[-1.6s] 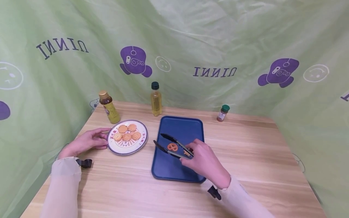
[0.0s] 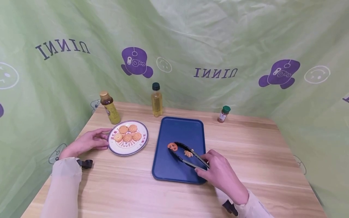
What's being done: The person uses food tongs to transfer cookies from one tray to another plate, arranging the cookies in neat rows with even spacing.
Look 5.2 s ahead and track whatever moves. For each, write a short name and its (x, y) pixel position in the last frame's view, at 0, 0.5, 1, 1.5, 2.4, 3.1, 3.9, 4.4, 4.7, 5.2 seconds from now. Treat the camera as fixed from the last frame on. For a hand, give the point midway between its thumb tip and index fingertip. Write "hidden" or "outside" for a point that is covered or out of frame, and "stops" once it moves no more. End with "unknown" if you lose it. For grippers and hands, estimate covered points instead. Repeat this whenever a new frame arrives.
black-tipped metal food tongs: (190, 159) (175, 151) (143, 150) (138, 151) (142, 149) (172, 150) (205, 163) (207, 168) (208, 167) (196, 162)
pretzel-shaped cookie: (172, 147) (156, 141) (126, 142) (123, 144) stops
flower-shaped cookie: (189, 153) (189, 153) (189, 153) (189, 153) (189, 153) (189, 153) (189, 153) (189, 152) (190, 152) (179, 147)
right hand: (199, 166) (183, 159) (152, 156) (147, 158) (151, 155) (180, 157) (214, 173) (216, 179) (216, 178) (205, 171)

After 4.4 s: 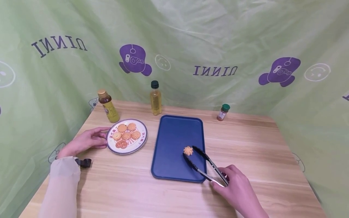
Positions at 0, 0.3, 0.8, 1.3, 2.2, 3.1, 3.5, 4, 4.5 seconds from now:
black-tipped metal food tongs: (207, 167) (207, 166) (196, 161) (168, 155) (147, 150) (161, 152) (184, 147) (220, 143) (239, 142)
flower-shaped cookie: (188, 151) (189, 150) (178, 145) (150, 142) (133, 143) stops
right hand: (215, 178) (215, 177) (204, 170) (177, 163) (156, 158) (170, 160) (192, 157) (226, 154) (245, 152)

